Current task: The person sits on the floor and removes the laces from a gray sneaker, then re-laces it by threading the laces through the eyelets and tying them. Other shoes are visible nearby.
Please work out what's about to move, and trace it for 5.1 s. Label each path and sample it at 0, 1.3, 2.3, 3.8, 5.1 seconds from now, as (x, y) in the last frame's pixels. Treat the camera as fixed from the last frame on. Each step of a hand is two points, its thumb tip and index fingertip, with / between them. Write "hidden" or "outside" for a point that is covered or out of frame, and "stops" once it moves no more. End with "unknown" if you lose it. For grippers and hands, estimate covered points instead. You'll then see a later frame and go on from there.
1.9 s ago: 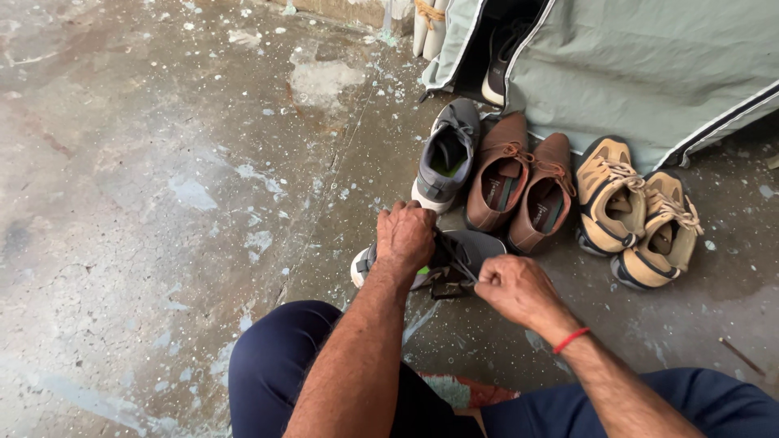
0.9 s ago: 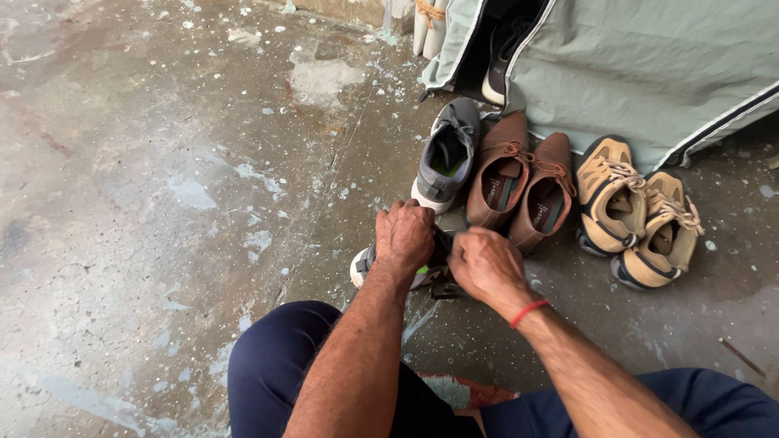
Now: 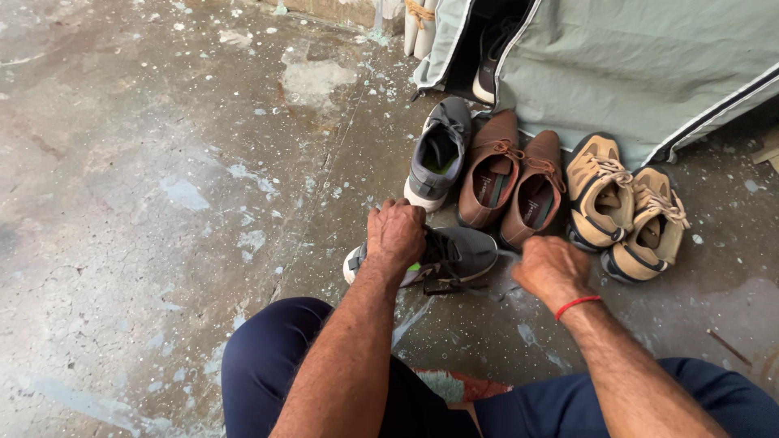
dark gray shoelace: (487, 253) (440, 206) (363, 220) (441, 258) (437, 266)
left hand: (414, 230)/(418, 226) (442, 210)/(438, 205) (433, 234)/(433, 234) (429, 259)/(425, 247) (427, 257)/(423, 246)
right hand: (521, 269)/(533, 267) (457, 159)/(454, 162) (445, 254)/(448, 263) (443, 263)/(444, 264) (446, 272)/(453, 271)

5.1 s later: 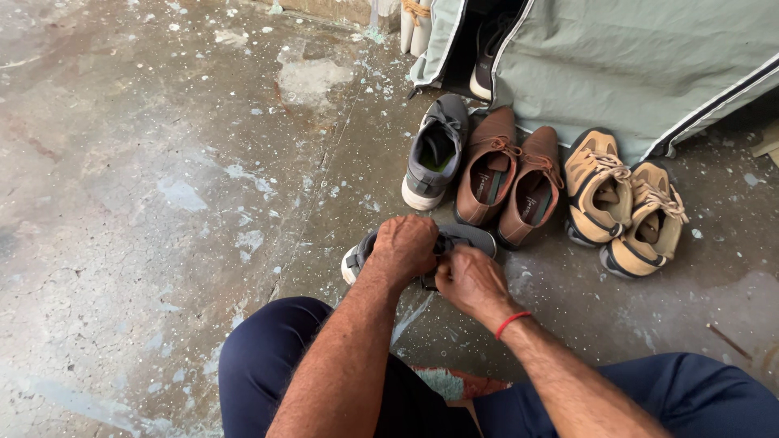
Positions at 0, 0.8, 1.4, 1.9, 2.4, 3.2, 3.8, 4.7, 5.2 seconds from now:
dark gray shoelace: (436, 264) (501, 309) (453, 250) (408, 180) (419, 207) (358, 200) (360, 199) (439, 241) (453, 243)
left hand: (425, 255)/(421, 244) (421, 250)/(422, 241) (426, 223)/(432, 218) (383, 157)/(388, 151) (386, 162)/(359, 118) (418, 223)/(421, 222) stops
right hand: (445, 270)/(451, 270) (532, 308)/(529, 302) (470, 246)/(473, 248) (490, 158)/(481, 138) (448, 242)/(448, 245) (451, 251)/(454, 251) (447, 244)/(449, 246) (454, 254)/(448, 256) (475, 262)/(457, 260)

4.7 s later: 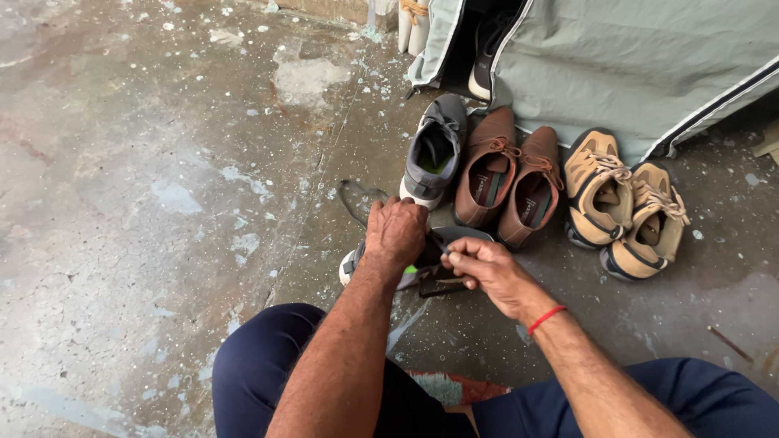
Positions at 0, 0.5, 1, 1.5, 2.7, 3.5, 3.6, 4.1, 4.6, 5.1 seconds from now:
dark gray shoelace: (438, 243) (452, 246) (458, 237) (462, 239) (442, 252) (462, 254) (478, 258) (484, 291) (452, 285) (453, 266)
left hand: (419, 226)/(419, 223) (419, 226)/(419, 221) (423, 228)/(420, 224) (423, 227)/(420, 221) (438, 226)/(442, 227) (418, 224)/(421, 225) (420, 224)/(422, 225) (420, 224)/(423, 227) (420, 228)/(423, 228) (430, 254)/(447, 246)
right hand: (453, 257)/(447, 259) (474, 266)/(456, 263) (485, 247)/(469, 247) (490, 252)/(471, 254) (447, 252)/(438, 228) (478, 252)/(472, 251) (510, 257)/(502, 256) (535, 285)/(523, 280) (453, 286)/(461, 282) (457, 234)/(462, 242)

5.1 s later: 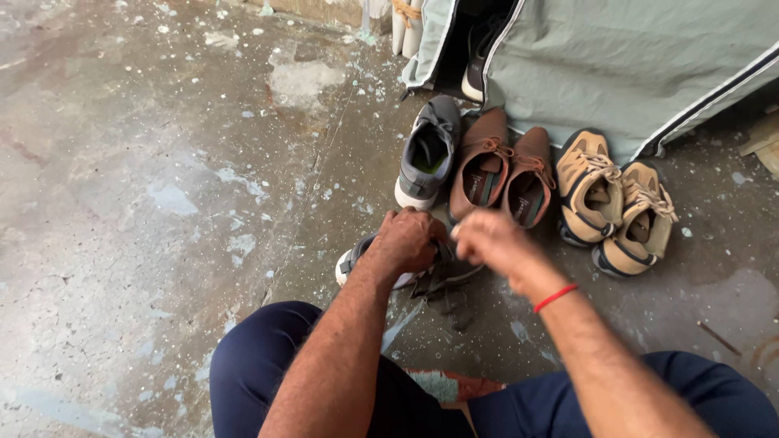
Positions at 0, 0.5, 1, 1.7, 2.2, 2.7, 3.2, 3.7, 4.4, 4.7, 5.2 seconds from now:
dark gray shoelace: (449, 265) (442, 292) (451, 227) (400, 218) (358, 198) (349, 188) (359, 198) (465, 271) (463, 225) (466, 229) (469, 222)
left hand: (426, 254)/(444, 246) (426, 249)/(437, 247) (450, 213)/(447, 205) (347, 166)/(343, 143) (437, 269)/(435, 255) (427, 261)/(426, 253) (427, 256)/(425, 245) (425, 253)/(425, 246) (454, 266)/(455, 256) (458, 264)/(451, 253) (463, 258)/(459, 245)
right hand: (453, 233)/(458, 241) (432, 264)/(433, 272) (484, 202)/(476, 199) (455, 254)/(453, 254) (452, 258)/(446, 258) (453, 255)/(453, 261) (460, 243)/(462, 244) (473, 239)/(474, 248) (482, 215)/(461, 198) (484, 227)/(467, 202) (489, 226)/(474, 201)

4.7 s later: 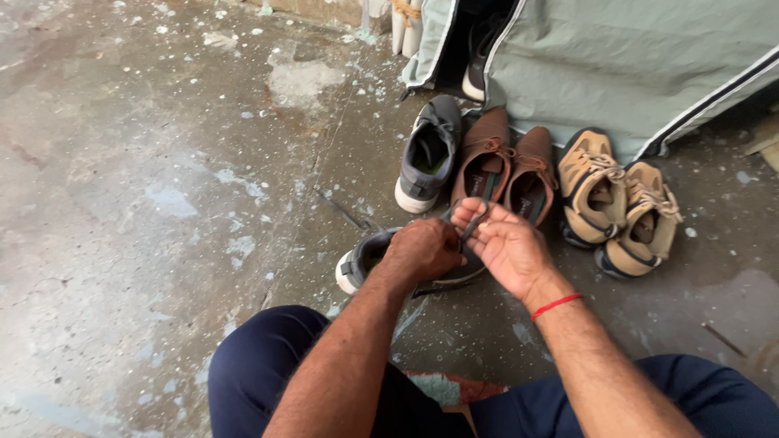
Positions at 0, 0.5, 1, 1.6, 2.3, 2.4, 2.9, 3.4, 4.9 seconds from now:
dark gray shoelace: (467, 229) (470, 222) (456, 244) (484, 254) (469, 230) (470, 231) (502, 286) (519, 273) (436, 194)
left hand: (459, 265)/(452, 253) (464, 258)/(460, 245) (447, 259)/(440, 247) (429, 253)/(431, 247) (437, 266)/(431, 250) (437, 265)/(430, 249) (427, 252)/(428, 248) (432, 259)/(430, 248) (427, 179)/(431, 179)
right hand: (485, 227)/(468, 202) (490, 226)/(475, 200) (451, 262)/(450, 263) (527, 227)/(520, 239) (449, 271)/(456, 262) (452, 275)/(459, 270) (553, 302)/(552, 296) (450, 275)/(457, 265) (467, 198)/(465, 194)

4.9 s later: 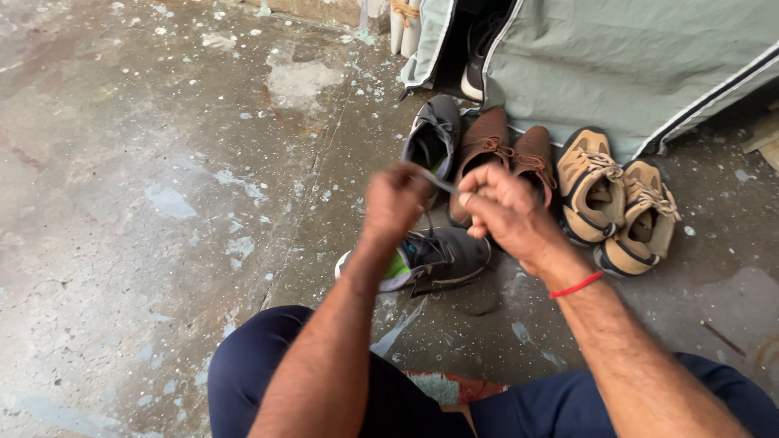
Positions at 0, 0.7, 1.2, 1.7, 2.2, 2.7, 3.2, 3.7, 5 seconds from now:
dark gray shoelace: (433, 195) (383, 176) (420, 236) (378, 199) (377, 199) (378, 198) (435, 242) (434, 239) (440, 245)
left hand: (425, 180)/(428, 180) (358, 140)/(313, 103) (392, 190)/(377, 169) (413, 237)/(419, 233) (423, 238)/(421, 231) (423, 238)/(422, 232) (419, 231)/(419, 225) stops
right hand: (464, 200)/(462, 195) (452, 220)/(442, 201) (451, 257)/(451, 253) (444, 256)/(450, 250) (444, 251)/(449, 253) (443, 250)/(447, 247) (464, 266)/(467, 270) (441, 249)/(451, 237) (458, 245)/(446, 258)

